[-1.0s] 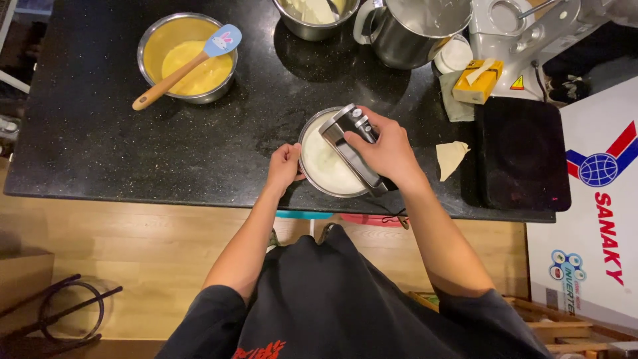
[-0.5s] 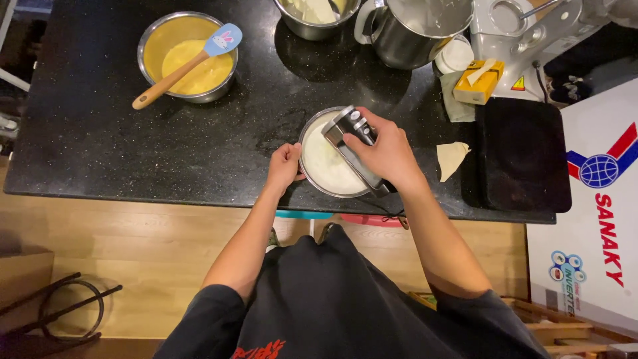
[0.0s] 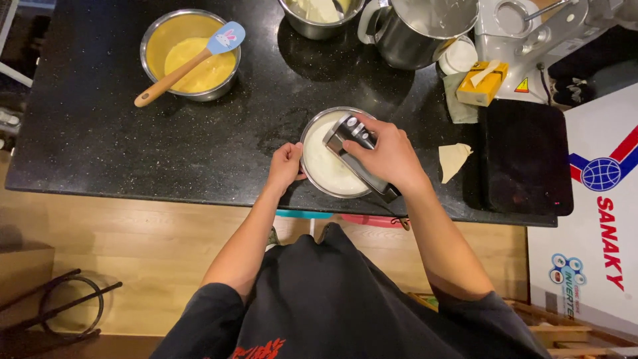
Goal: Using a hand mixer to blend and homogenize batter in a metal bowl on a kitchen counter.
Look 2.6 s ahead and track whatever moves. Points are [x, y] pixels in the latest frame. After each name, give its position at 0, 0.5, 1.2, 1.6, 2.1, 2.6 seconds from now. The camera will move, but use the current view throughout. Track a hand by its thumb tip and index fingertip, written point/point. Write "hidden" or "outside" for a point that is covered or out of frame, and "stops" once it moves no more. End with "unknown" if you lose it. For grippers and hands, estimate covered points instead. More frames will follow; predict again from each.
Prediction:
right hand: [343, 144]/[354, 115] [346, 140]/[355, 113] [344, 134]/[354, 105] [341, 146]/[349, 117] [352, 142]/[363, 113] [351, 133]/[355, 108]

